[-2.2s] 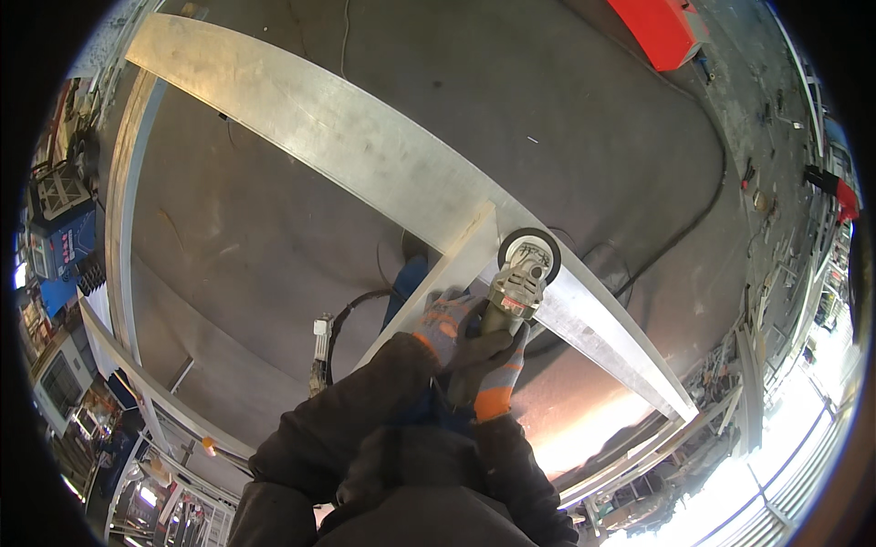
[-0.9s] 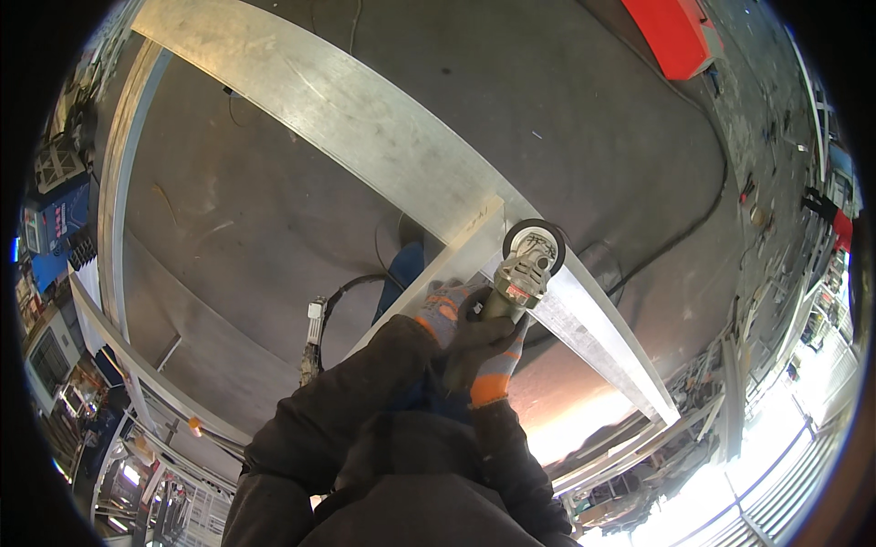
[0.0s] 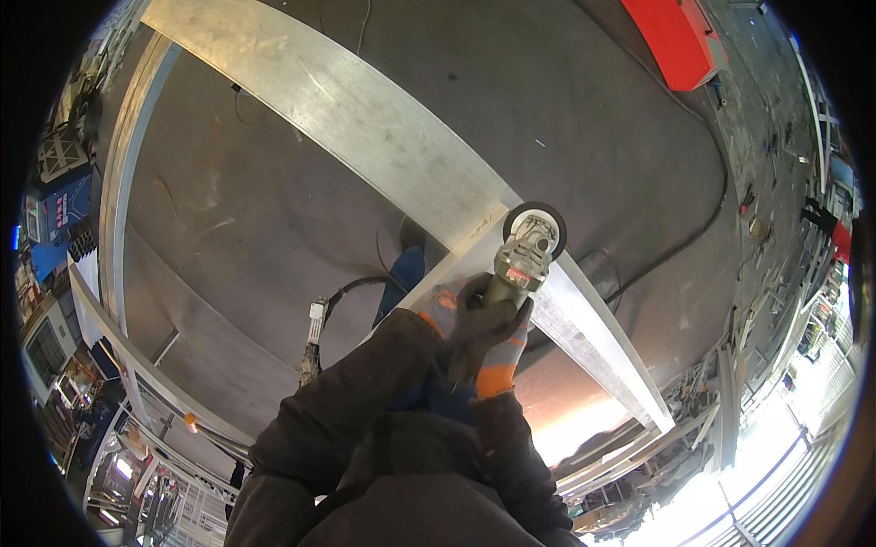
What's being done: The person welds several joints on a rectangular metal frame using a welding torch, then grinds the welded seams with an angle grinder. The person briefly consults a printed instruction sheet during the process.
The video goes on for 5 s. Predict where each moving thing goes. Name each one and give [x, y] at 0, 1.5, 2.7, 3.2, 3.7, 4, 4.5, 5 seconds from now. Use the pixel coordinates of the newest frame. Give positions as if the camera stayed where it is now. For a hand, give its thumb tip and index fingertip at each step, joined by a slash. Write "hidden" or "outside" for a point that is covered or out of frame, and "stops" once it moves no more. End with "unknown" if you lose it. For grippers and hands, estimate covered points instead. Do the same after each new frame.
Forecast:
angle grinder: [511, 284] [465, 302] [515, 303] [516, 293] [515, 298] [517, 301] [519, 291] [518, 289]
left hand: [511, 319]/[506, 297] [462, 336]/[449, 313] [505, 332]/[492, 301] [509, 327]/[498, 294] [508, 332]/[499, 301] [507, 332]/[498, 300] [512, 325]/[500, 294] [516, 321]/[502, 294]
right hand: [511, 306]/[498, 300] [479, 312]/[452, 297] [497, 326]/[506, 316] [491, 320]/[515, 306] [494, 324]/[515, 310] [496, 321]/[512, 311] [522, 305]/[511, 300] [519, 306]/[513, 297]

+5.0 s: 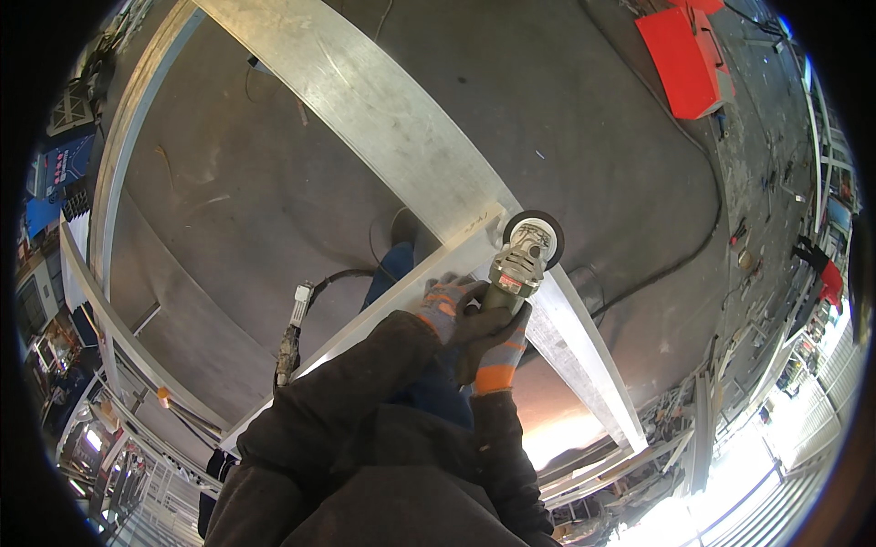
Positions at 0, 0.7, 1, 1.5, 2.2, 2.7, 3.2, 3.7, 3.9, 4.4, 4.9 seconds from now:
angle grinder: [506, 290] [487, 277] [465, 298] [480, 278] [572, 390] [542, 482] [500, 513] [525, 521] [554, 513] [590, 494] [624, 468]
left hand: [502, 321]/[490, 294] [456, 342]/[454, 326] [456, 338]/[456, 318] [456, 331]/[456, 310] [491, 427]/[498, 408] [484, 491]/[482, 474] [484, 491]/[490, 484] [511, 513]/[514, 504] [540, 507]/[541, 500] [558, 495]/[559, 493] [616, 474]/[616, 472]
right hand: [506, 306]/[501, 298] [476, 317]/[468, 299] [451, 317]/[452, 310] [447, 308]/[461, 305] [547, 421]/[559, 384] [544, 487]/[541, 473] [509, 524]/[506, 516] [533, 528]/[532, 522] [562, 520]/[560, 515] [594, 504]/[591, 499] [617, 474]/[623, 470]

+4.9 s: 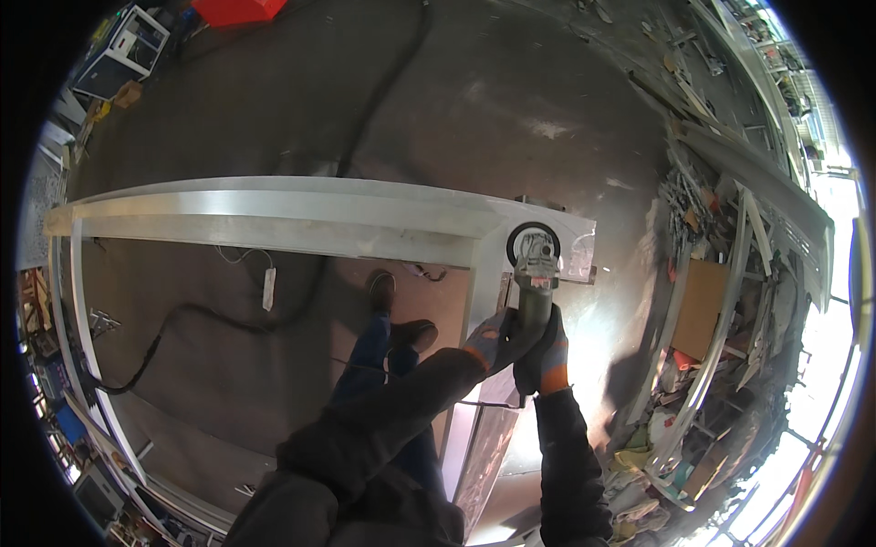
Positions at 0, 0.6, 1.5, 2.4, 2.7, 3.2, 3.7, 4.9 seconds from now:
angle grinder: [534, 298] [528, 288] [468, 289] [515, 282] [504, 196] [517, 209] [521, 198] hidden
printed instruction sheet: [493, 386] [493, 386] [493, 386] [493, 386] [493, 386] [493, 386] [493, 386] [590, 356]
left hand: [523, 328]/[531, 324] [537, 323]/[527, 308] [376, 372]/[378, 344] [486, 296]/[479, 286] [498, 177]/[498, 181] [516, 211]/[514, 187] [505, 207]/[492, 194] [427, 170]/[421, 175]
right hand: [519, 324]/[538, 307] [511, 322]/[533, 295] [452, 329]/[489, 315] [495, 396]/[493, 385] [431, 484]/[432, 483] [448, 530]/[451, 528] outside [563, 347]/[568, 358]

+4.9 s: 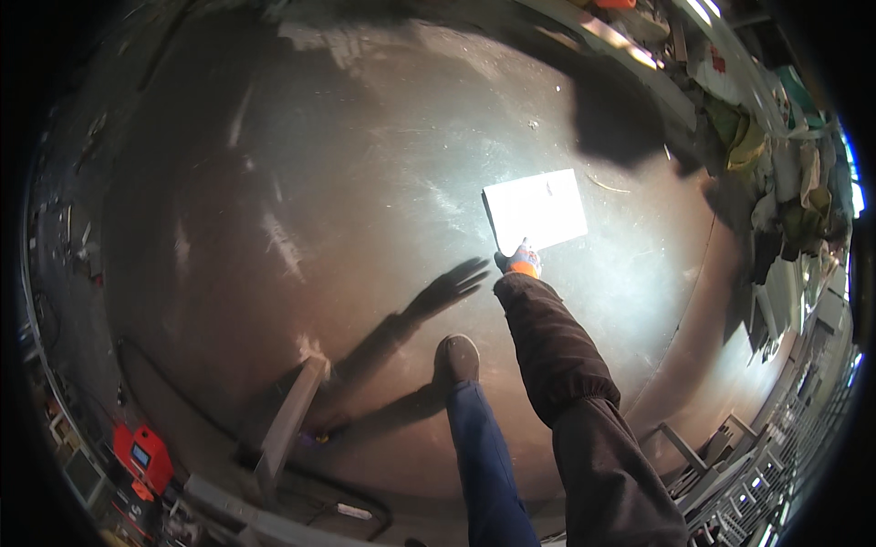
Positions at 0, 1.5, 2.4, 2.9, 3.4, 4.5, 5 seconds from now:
angle grinder: hidden [220, 480] [222, 464] [210, 445] [207, 444] [214, 539] [214, 539]
printed instruction sheet: [535, 211] outside hidden hidden hidden outside [598, 536]
blue tape measure: [632, 543] [632, 543] [632, 543] [632, 543] [632, 543] [632, 543] [624, 523]
left hand: [216, 514]/[223, 504] [267, 484]/[233, 470] [258, 469]/[231, 463] [237, 451]/[235, 448] [229, 453]/[213, 442] outside [567, 511]/[566, 500]

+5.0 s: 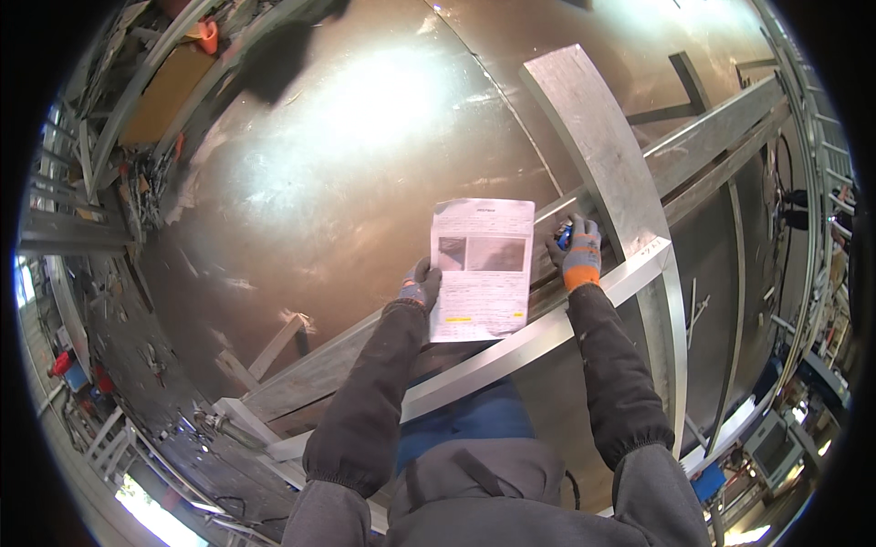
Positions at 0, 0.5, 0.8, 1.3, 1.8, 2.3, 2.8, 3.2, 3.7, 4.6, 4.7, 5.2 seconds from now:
angle grinder: [235, 432] [235, 432] [235, 432] [235, 432] [235, 432] [241, 427] [245, 459] [249, 446] [264, 447] [265, 451] [266, 450] [256, 443]
printed instruction sheet: [480, 271] [537, 260] [533, 264] [533, 264] [533, 264] hidden hidden hidden hidden hidden hidden hidden
blue tape measure: [564, 235] [529, 286] [535, 291] [535, 291] [535, 291] hidden hidden hidden hidden hidden hidden hidden
left hand: [438, 271]/[438, 262] [482, 269]/[477, 256] [392, 334]/[382, 323] [364, 448]/[356, 447] [279, 433]/[279, 438] [264, 415]/[270, 407] [289, 456]/[288, 446] [286, 454]/[283, 439] [268, 446]/[262, 434] [264, 452]/[264, 441] [264, 450]/[262, 440] [255, 445]/[256, 436]
right hand: [549, 241]/[571, 215] [516, 299]/[530, 266] [483, 345]/[491, 317] [415, 414]/[412, 399] [344, 443]/[333, 437] [241, 414]/[254, 412] [245, 455]/[253, 445] [260, 449]/[263, 440] [279, 439]/[262, 426] [279, 444]/[263, 430] [278, 443]/[262, 428] [267, 431]/[260, 420]

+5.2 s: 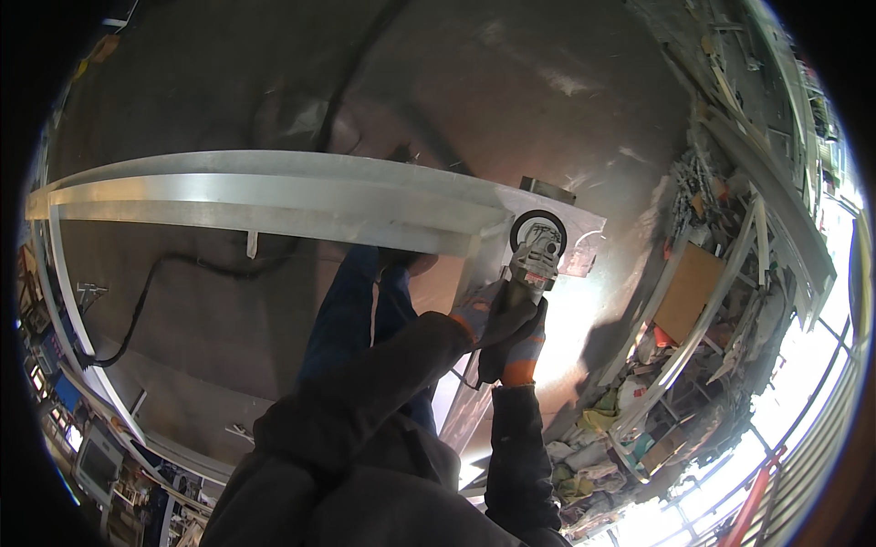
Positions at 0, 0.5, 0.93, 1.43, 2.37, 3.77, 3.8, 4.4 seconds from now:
angle grinder: [526, 286] [523, 277] [524, 279] [520, 279] [518, 291] [481, 282] [481, 284] [500, 285]
left hand: [530, 314]/[529, 299] [529, 306]/[526, 291] [525, 307]/[521, 296] [521, 304]/[522, 292] [497, 291]/[516, 292] [457, 304]/[458, 289] [462, 307]/[463, 292] [498, 319]/[496, 298]
right hand: [510, 307]/[523, 295] [509, 298]/[524, 285] [502, 302]/[523, 288] [495, 299]/[519, 289] [488, 309]/[515, 297] [449, 315]/[471, 303] [453, 315]/[474, 304] [463, 320]/[497, 303]

